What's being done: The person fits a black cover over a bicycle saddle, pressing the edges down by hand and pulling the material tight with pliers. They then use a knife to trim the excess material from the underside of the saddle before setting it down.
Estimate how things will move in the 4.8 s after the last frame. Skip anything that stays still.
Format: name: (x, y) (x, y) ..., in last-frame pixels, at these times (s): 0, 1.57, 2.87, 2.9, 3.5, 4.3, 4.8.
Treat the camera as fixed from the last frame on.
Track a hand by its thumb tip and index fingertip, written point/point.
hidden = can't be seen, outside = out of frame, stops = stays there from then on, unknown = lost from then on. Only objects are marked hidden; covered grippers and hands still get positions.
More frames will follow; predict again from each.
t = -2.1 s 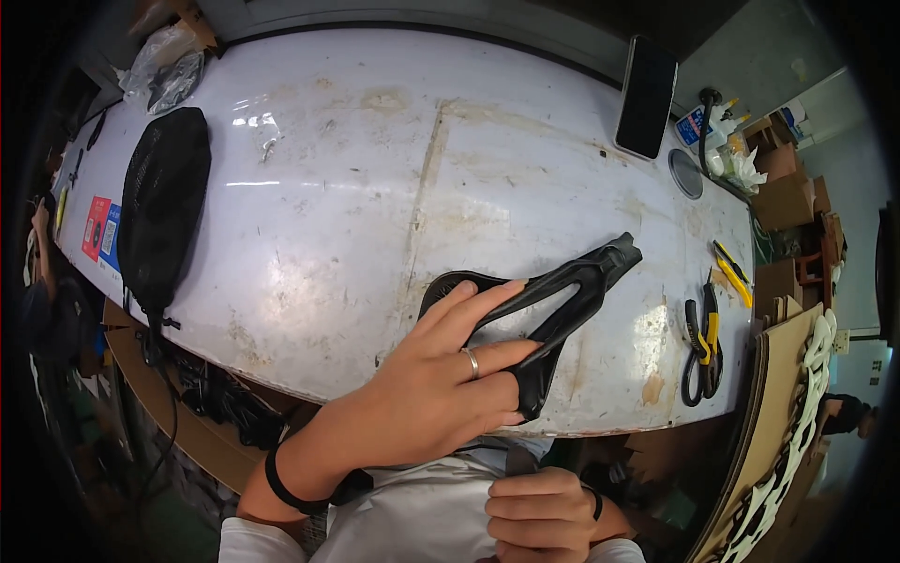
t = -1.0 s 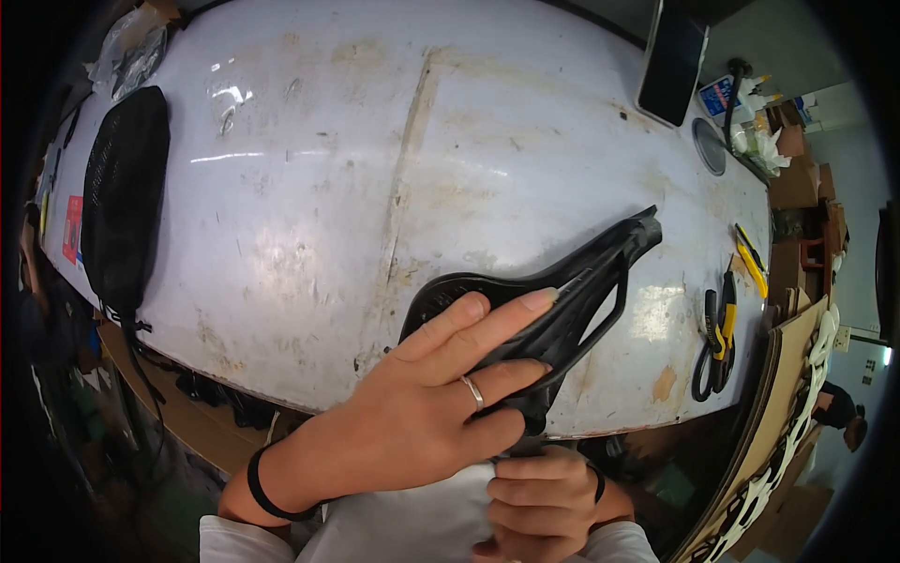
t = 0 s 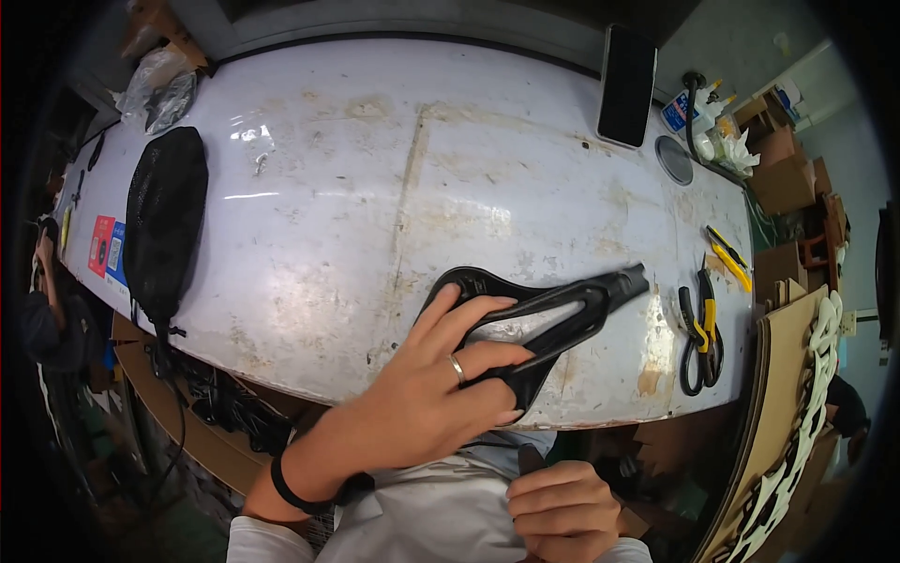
black bicycle saddle: (523, 324) (521, 331) (532, 363) (531, 363) (529, 363) (535, 350) (527, 352)
knife with tape-wrapped handle: (543, 486) (532, 480) (571, 465) (561, 465) (550, 457) (525, 461) (518, 462)
left hand: (507, 417)/(490, 407) (509, 407)/(496, 399) (495, 412)/(483, 424) (493, 412)/(483, 424) (497, 419)/(484, 420) (498, 355)/(524, 311) (499, 347)/(520, 312)
right hand: outside/(538, 539) outside/(525, 536) (513, 522)/(529, 507) (519, 523)/(533, 507) (518, 513)/(540, 497) (493, 546)/(522, 528) (496, 541)/(521, 521)

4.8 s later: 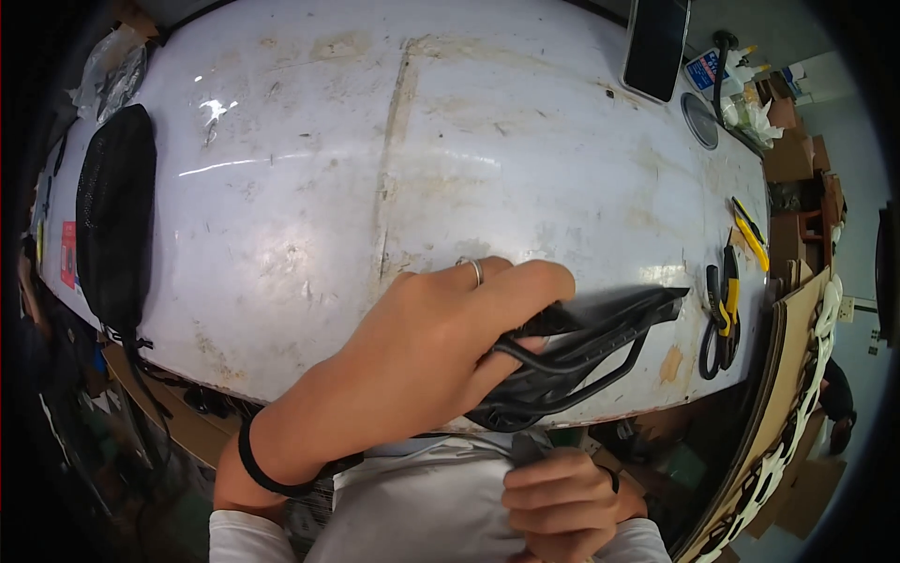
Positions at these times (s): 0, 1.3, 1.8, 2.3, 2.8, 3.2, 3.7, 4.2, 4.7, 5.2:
black bicycle saddle: (555, 355) (454, 377) (474, 383) (466, 381) (464, 383) (460, 390) (444, 397) (435, 398) (430, 390) (447, 397)
knife with tape-wrapped handle: (543, 481) (651, 273) stops
yellow and black pliers: (724, 307) (727, 304) (734, 409) (685, 404) (694, 411) (655, 374) (691, 432) (663, 459) (639, 463) (706, 314)
left hand: (520, 346)/(549, 305) (445, 420)/(467, 344) (496, 461)/(528, 424) (499, 435)/(531, 414) (494, 437)/(532, 415) (493, 441)/(528, 425) (501, 479)/(530, 439) (509, 464)/(541, 434) (514, 449)/(533, 434) (494, 449)/(510, 426)
right hand: (519, 561)/(543, 534) (695, 311)/(718, 288) (787, 436)/(766, 413) (745, 417)/(739, 336) (763, 432)/(758, 355) (744, 367)/(722, 320) (754, 479)/(721, 457) (766, 478)/(703, 493) (750, 538)/(693, 534) (684, 316)/(741, 283)

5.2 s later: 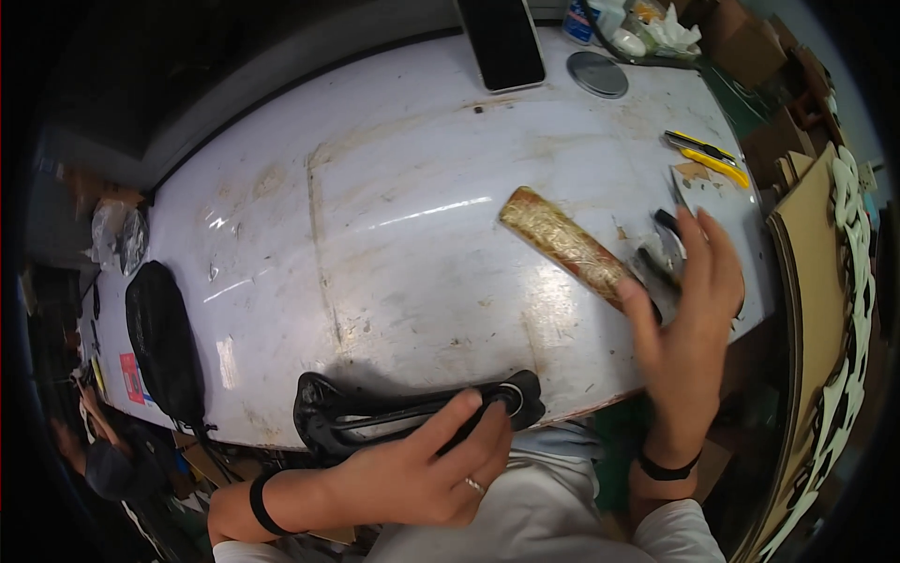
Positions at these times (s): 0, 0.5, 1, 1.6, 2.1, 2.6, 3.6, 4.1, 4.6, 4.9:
black bicycle saddle: (415, 415) (417, 408) (420, 410) (423, 387) (425, 378) (417, 395) (424, 394) (419, 399) (406, 394) (399, 402)
knife with tape-wrapped handle: (577, 251) (567, 251) (566, 249) (603, 482) (517, 489) (550, 470) (538, 473) (505, 492) (510, 498) (489, 509)
left hand: (467, 453)/(479, 432) (470, 437)/(481, 420) (459, 435)/(473, 424) (469, 390)/(472, 380) (480, 387)/(482, 374) (480, 408)/(486, 394) (415, 412)/(424, 375) (391, 440)/(405, 408) (398, 414)/(409, 393) (409, 423)/(412, 393)
right hand: (634, 281)/(683, 219) (573, 290)/(589, 240) (576, 283)/(586, 238) (537, 521)/(559, 488) (466, 535)/(503, 512) (490, 511)/(519, 497) (500, 537)/(518, 518) (463, 538)/(484, 521) (477, 534)/(490, 515) (446, 550)/(459, 534)

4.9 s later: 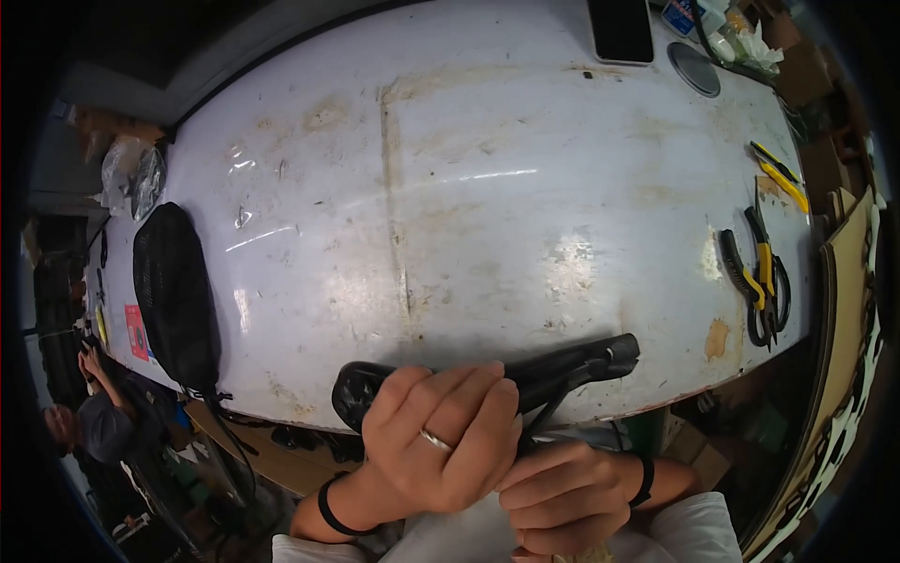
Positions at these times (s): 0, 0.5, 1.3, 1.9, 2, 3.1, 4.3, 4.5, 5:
black bicycle saddle: (485, 390) (477, 382) (501, 357) (493, 362) (481, 373) (498, 366) (493, 370) (496, 383) (508, 372)
knife with tape-wrapped handle: (562, 507) (676, 486) (591, 489) (575, 467) (663, 462) (564, 475) (633, 471) (621, 473) (567, 467)
left hand: (491, 413)/(506, 381) (542, 406)/(565, 379) (535, 378)/(546, 368) (549, 388)/(557, 379) (537, 402)/(557, 380) (542, 379)/(549, 368) (550, 403)/(571, 367) (548, 385)/(564, 383) (553, 382)/(552, 384)
right hand: (511, 550)/(523, 532) (628, 507)/(640, 482) (551, 534)/(573, 522) (518, 499)/(540, 495) (600, 492)/(611, 484) (523, 532)/(554, 534) (617, 502)/(618, 497) (595, 534)/(613, 503) (537, 536)/(564, 520)

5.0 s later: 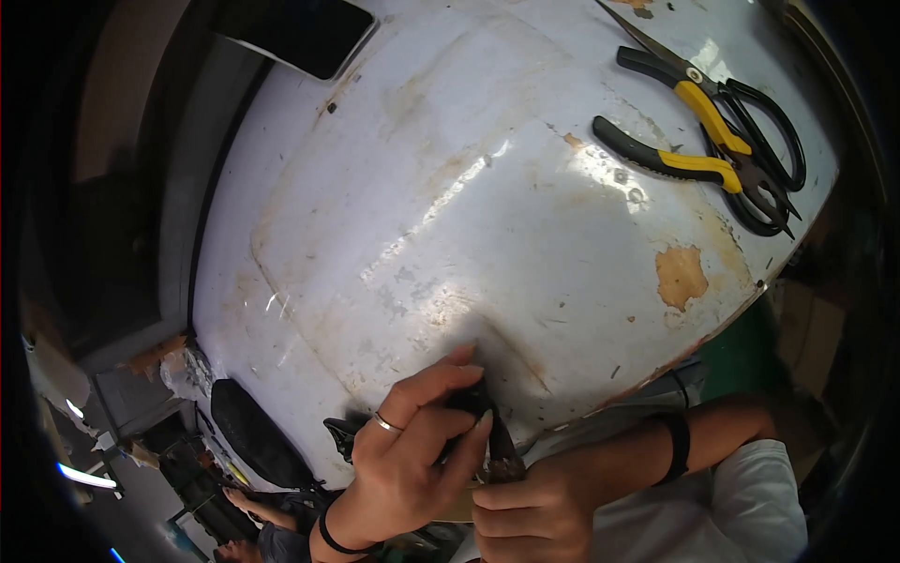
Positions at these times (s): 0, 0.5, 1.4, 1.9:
black bicycle saddle: (411, 429) (395, 443) (390, 435) (386, 431)
knife with tape-wrapped handle: (515, 493) (558, 505) (567, 499) (542, 499)
left hand: (479, 413)/(466, 422) (497, 436)/(489, 434) (480, 421)/(467, 427) (500, 442)/(492, 434)
right hand: (471, 561)/(510, 545) outside/(535, 529) outside/(571, 541) outside/(542, 548)

